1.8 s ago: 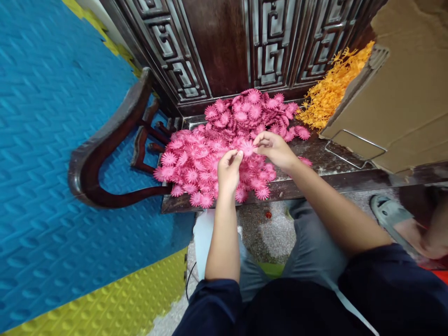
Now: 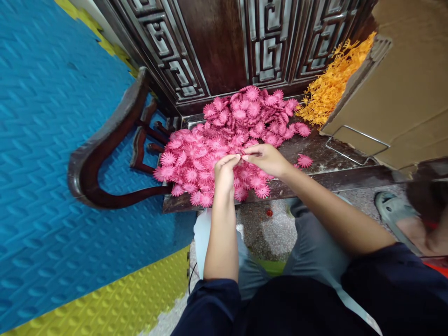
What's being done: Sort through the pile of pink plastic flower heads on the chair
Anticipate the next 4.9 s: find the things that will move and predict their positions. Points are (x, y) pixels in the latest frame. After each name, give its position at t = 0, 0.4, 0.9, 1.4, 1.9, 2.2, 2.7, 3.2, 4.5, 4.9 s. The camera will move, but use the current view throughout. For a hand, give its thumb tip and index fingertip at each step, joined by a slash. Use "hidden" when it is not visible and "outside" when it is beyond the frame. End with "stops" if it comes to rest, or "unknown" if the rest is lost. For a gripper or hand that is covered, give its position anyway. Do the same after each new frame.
pink plastic flower head: (242, 155) (238, 155) (238, 154) (244, 151) (244, 148) (246, 147) (247, 147) (247, 148) (246, 148) (243, 147)
left hand: (241, 155)/(241, 158) (237, 151)/(236, 156) (240, 151)/(235, 156) (244, 153)/(241, 152) (244, 151)/(242, 151) (246, 152)/(242, 149) (245, 151)/(243, 148) (248, 152)/(245, 148) (245, 150)/(244, 151) (241, 147)/(242, 150)
right hand: (242, 158)/(238, 159) (240, 158)/(236, 159) (239, 158)/(235, 159) (245, 153)/(239, 149) (245, 149)/(237, 146) (247, 146)/(240, 148) (247, 146)/(246, 153) (248, 147)/(250, 157) (245, 147)/(245, 153) (242, 146)/(248, 152)

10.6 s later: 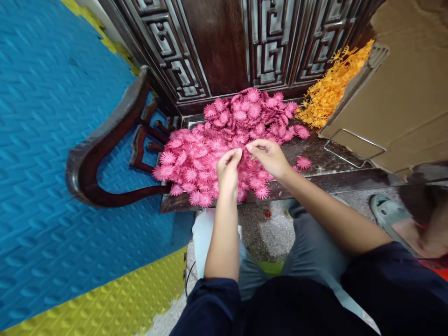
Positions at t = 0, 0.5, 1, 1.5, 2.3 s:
left hand: (241, 150)/(241, 149) (233, 150)/(234, 155) (222, 155)/(225, 157) (218, 159)/(220, 161) (239, 150)/(237, 157)

